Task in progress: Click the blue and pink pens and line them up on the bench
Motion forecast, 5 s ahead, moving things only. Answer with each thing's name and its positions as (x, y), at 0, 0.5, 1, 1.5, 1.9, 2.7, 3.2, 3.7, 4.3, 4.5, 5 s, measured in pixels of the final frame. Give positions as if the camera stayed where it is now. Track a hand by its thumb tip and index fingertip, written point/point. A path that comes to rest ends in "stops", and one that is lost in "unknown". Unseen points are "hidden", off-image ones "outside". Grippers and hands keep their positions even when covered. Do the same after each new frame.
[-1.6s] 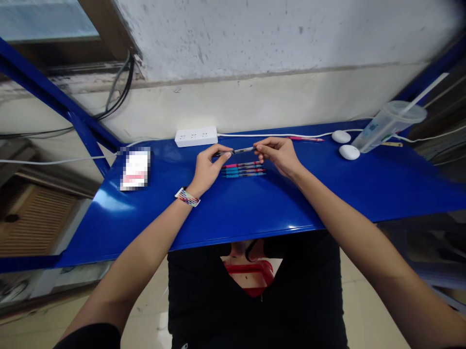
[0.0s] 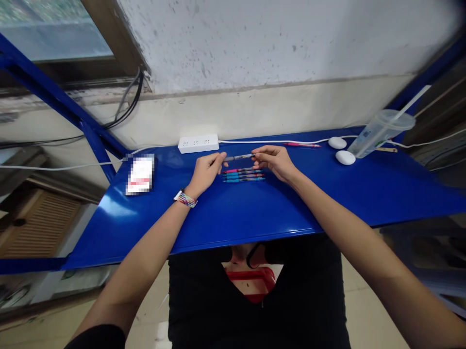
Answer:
black and clear click pen: (240, 157) (238, 156) (240, 154) (240, 149) (241, 148) (241, 148) (241, 148) (241, 148) (239, 157) stops
left hand: (226, 153)/(227, 167) (230, 159)/(228, 153) (228, 158)/(224, 157) (220, 153)/(221, 150) (218, 153)/(219, 149) (217, 151)/(217, 151) (216, 150)/(217, 153) (216, 150)/(217, 154) (222, 150)/(217, 169) (223, 150)/(217, 171) (232, 161)/(227, 149)
right hand: (254, 155)/(254, 153) (255, 154)/(255, 153) (257, 153)/(256, 151) (260, 147)/(260, 149) (265, 143)/(264, 146) (267, 141)/(267, 145) (267, 142)/(266, 145) (268, 143)/(265, 144) (255, 152)/(256, 155) stops

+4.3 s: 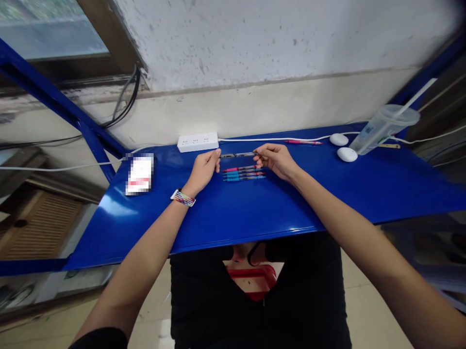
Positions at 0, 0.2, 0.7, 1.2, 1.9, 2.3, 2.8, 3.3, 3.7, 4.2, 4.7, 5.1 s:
black and clear click pen: (239, 155) (240, 154) (239, 153) (240, 154) (239, 156) (239, 154) (240, 150) (239, 149) (240, 150) (243, 150) (248, 151) (249, 151)
left hand: (222, 148)/(218, 168) (223, 148)/(217, 170) (232, 160)/(227, 148) (229, 157)/(228, 147) (227, 157)/(228, 160) (229, 159)/(229, 156) (227, 158)/(222, 152) (228, 157)/(222, 153) (231, 158)/(224, 154) (232, 159)/(226, 156) (235, 161)/(229, 158) (236, 161)/(229, 159)
right hand: (256, 151)/(256, 153) (256, 150)/(256, 152) (255, 148)/(257, 151) (253, 148)/(256, 151) (253, 150)/(255, 151) (255, 149)/(256, 150) (262, 144)/(249, 144) (262, 145)/(249, 139) (262, 144)/(251, 141) (265, 141)/(252, 138) (261, 140)/(249, 145) (261, 137)/(247, 145)

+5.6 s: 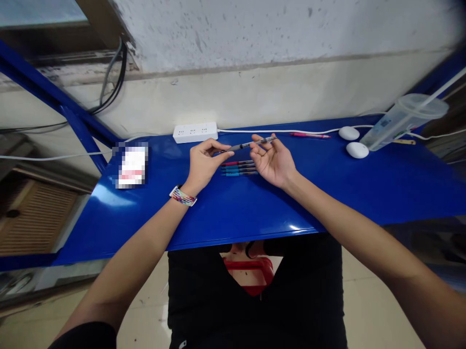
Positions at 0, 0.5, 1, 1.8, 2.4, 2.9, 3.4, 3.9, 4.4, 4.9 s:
black and clear click pen: (250, 143) (247, 143) (247, 143) (249, 144) (244, 141) (245, 141) (242, 140) (240, 154) (241, 158) (243, 160)
left hand: (235, 153)/(228, 150) (234, 152)/(228, 150) (234, 154)/(225, 148) (235, 153)/(225, 149) (232, 151)/(221, 150) (231, 151)/(220, 149) (226, 148)/(220, 147) (228, 156)/(226, 154) stops
right hand: (265, 128)/(249, 136) (271, 128)/(254, 132) (272, 125)/(253, 139) (266, 132)/(258, 137) (268, 129)/(255, 135) (265, 136)/(253, 131) (259, 136)/(261, 139) (257, 153)/(257, 155) (261, 156)/(256, 157) (261, 151)/(256, 150)

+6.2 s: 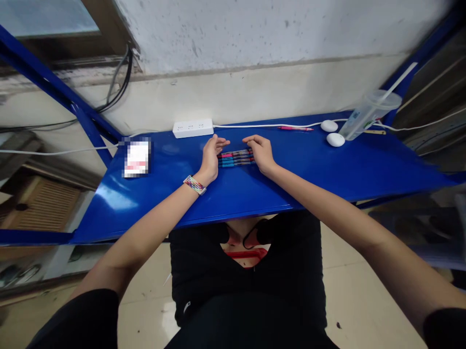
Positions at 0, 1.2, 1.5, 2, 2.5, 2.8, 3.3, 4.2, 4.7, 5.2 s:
left hand: (215, 132)/(224, 142) (198, 143)/(198, 147) (201, 147)/(198, 151) (197, 146)/(199, 152) (195, 147)/(199, 152) (196, 147)/(199, 153) (196, 148)/(199, 153) (196, 147)/(200, 153) (197, 147)/(200, 153) (210, 136)/(213, 134)
right hand: (249, 141)/(241, 142) (276, 133)/(274, 139) (278, 132)/(274, 138) (278, 136)/(276, 141) (278, 138)/(277, 141) (278, 138)/(278, 139) (277, 138)/(277, 140) (273, 141)/(273, 143) (274, 140)/(272, 143) (260, 128)/(254, 126)

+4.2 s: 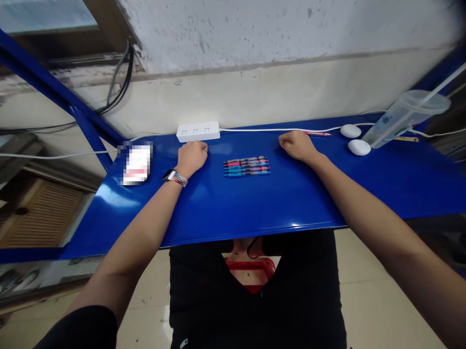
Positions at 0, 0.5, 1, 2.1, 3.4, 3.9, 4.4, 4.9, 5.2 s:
blue click pen: (247, 174) (247, 174) (247, 174) (247, 174) (246, 192) (245, 150) (239, 143) (241, 146) (237, 142)
left hand: (201, 152)/(205, 158) (202, 152)/(205, 158) (216, 141)/(219, 139) (228, 144)/(233, 151) (227, 159)/(230, 165) (242, 156)/(243, 150) (232, 147)/(233, 143) (232, 145)/(228, 155) (233, 144)/(228, 145)
right hand: (286, 147)/(286, 149) (287, 146)/(285, 149) (273, 133)/(265, 130) (255, 149)/(248, 150) (247, 195)/(243, 190) (247, 150)/(252, 154) (252, 139)/(255, 141) (251, 145)/(254, 144) (252, 141)/(257, 141)

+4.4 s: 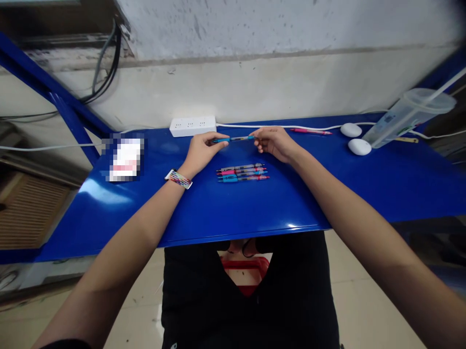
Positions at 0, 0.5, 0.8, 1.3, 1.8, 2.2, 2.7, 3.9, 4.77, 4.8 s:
left hand: (228, 143)/(230, 140) (228, 141)/(224, 152) (229, 141)/(224, 141) (221, 131)/(220, 145) (220, 133)/(217, 142) (217, 139)/(216, 136) (216, 138)/(213, 135) (225, 138)/(219, 140) (226, 143)/(227, 140) (226, 143)/(227, 139)
right hand: (249, 136)/(252, 138) (249, 142)/(252, 141) (250, 138)/(254, 139) (250, 137)/(255, 137) (260, 136)/(259, 132) (264, 132)/(263, 131) (265, 130)/(265, 129) (256, 136)/(259, 134) stops

